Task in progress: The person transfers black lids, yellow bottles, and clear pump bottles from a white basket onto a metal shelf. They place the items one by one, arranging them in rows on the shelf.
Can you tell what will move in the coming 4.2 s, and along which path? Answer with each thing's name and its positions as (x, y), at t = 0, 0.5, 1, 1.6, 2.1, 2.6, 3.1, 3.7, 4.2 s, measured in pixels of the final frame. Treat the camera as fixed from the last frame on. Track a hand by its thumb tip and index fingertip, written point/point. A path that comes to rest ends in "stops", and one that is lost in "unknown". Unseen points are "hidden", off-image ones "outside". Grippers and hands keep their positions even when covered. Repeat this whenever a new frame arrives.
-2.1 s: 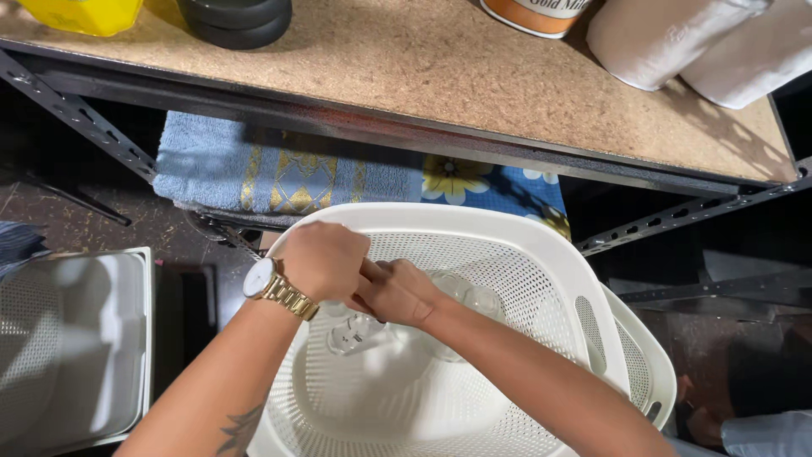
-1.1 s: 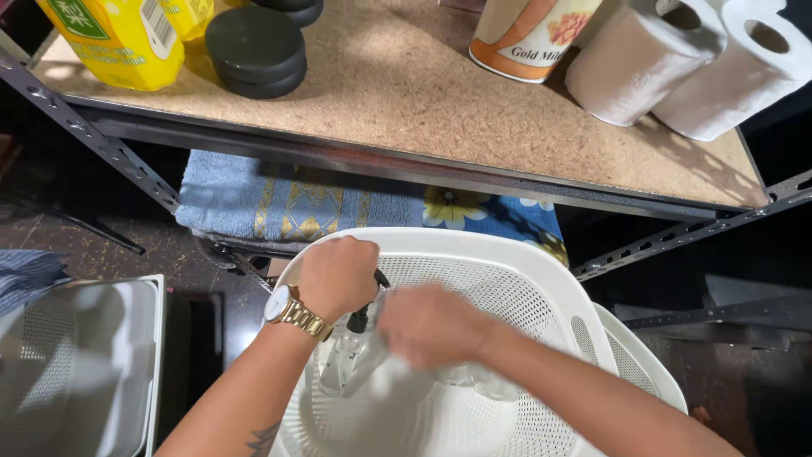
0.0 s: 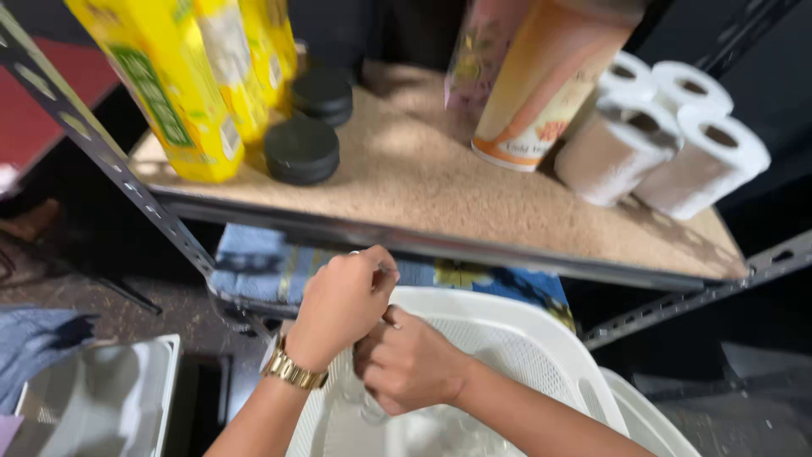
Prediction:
round black lid: (301, 143) (298, 149) (305, 141) (421, 287) outside outside outside (351, 452) (342, 443)
left hand: (381, 279)/(387, 282) (301, 184)/(252, 109) (297, 188)/(279, 112) (405, 328)/(407, 244) (368, 450)/(361, 450) (374, 439)/(370, 440) (372, 426)/(372, 429) (374, 430)/(371, 432) (356, 248)/(354, 235)
right hand: (368, 370)/(373, 373) (319, 165)/(326, 119) (297, 172)/(306, 106) (429, 345)/(414, 239) outside/(391, 447) outside/(369, 455) outside outside/(378, 451) (376, 275)/(365, 256)

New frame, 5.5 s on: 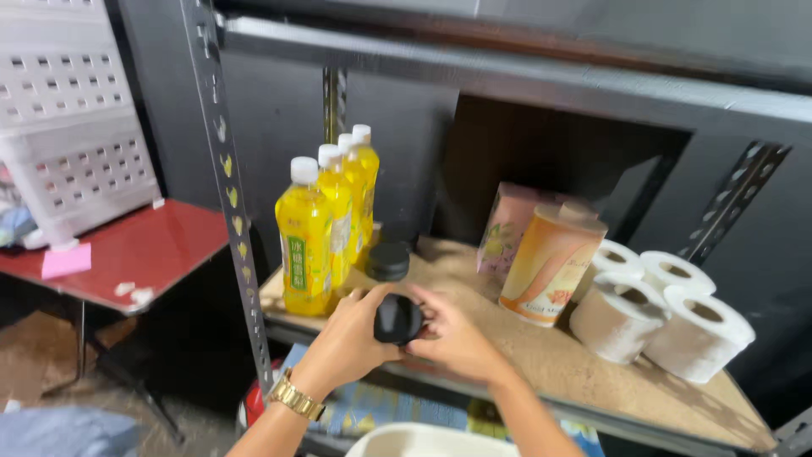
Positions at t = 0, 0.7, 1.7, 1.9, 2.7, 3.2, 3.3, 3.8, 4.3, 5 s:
round black lid: (397, 319) outside hidden hidden hidden hidden hidden hidden hidden hidden
round black lid: (388, 258) (388, 258) (388, 258) (388, 258) (388, 258) (391, 269) (393, 267) (394, 272) (410, 283) outside
left hand: (400, 354)/(397, 285) outside outside outside outside (395, 301)/(402, 273) (395, 293)/(389, 260) (392, 298)/(373, 258) (409, 311)/(388, 259) outside
right hand: (408, 349)/(407, 285) outside outside outside outside (416, 296)/(411, 273) (405, 283)/(415, 259) (401, 292)/(413, 253) (420, 312)/(429, 265) outside

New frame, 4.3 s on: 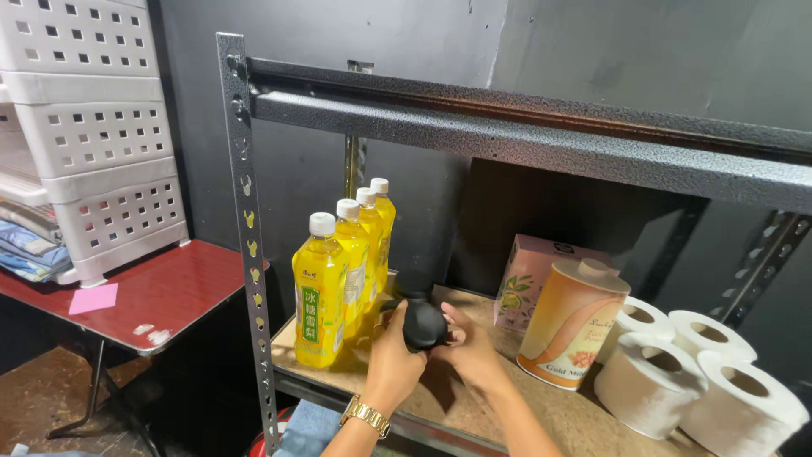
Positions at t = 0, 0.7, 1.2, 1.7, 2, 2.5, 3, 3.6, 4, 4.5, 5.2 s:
round black lid: (424, 325) outside outside outside outside outside hidden hidden hidden hidden hidden
round black lid: (405, 318) (405, 318) (405, 318) (405, 318) (405, 318) (405, 318) (405, 318) (408, 323) (428, 340) (442, 363) outside
left hand: (422, 353)/(403, 300) outside outside outside outside outside outside (396, 352)/(388, 308) (417, 364)/(406, 314) (440, 396)/(434, 325) outside
right hand: (432, 355)/(443, 307) outside outside outside outside outside outside (409, 344)/(412, 300) (425, 364)/(436, 313) (438, 398)/(454, 333) outside

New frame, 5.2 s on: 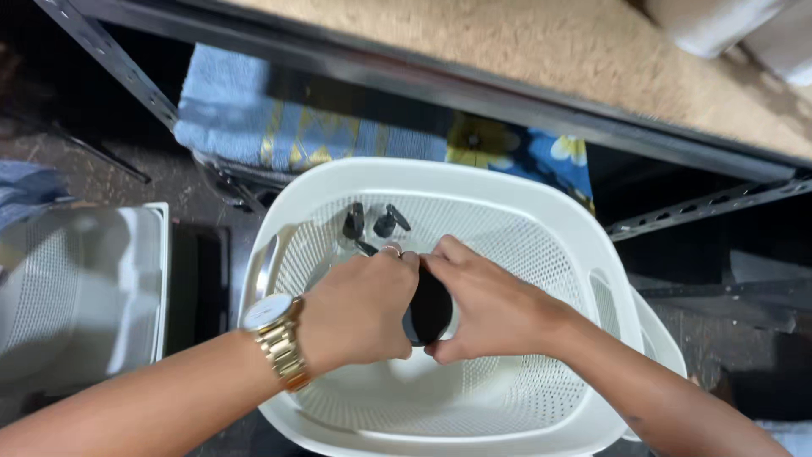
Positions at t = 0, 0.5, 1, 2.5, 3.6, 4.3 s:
round black lid: (428, 306) (397, 350) (393, 341) (400, 311) hidden hidden
left hand: (403, 349)/(405, 283) (392, 367)/(384, 315) (394, 369)/(379, 326) (407, 247)/(397, 245) outside (395, 73)/outside
right hand: (436, 362)/(423, 289) (397, 376)/(399, 330) (399, 343)/(410, 339) (437, 263)/(431, 246) outside (429, 74)/outside

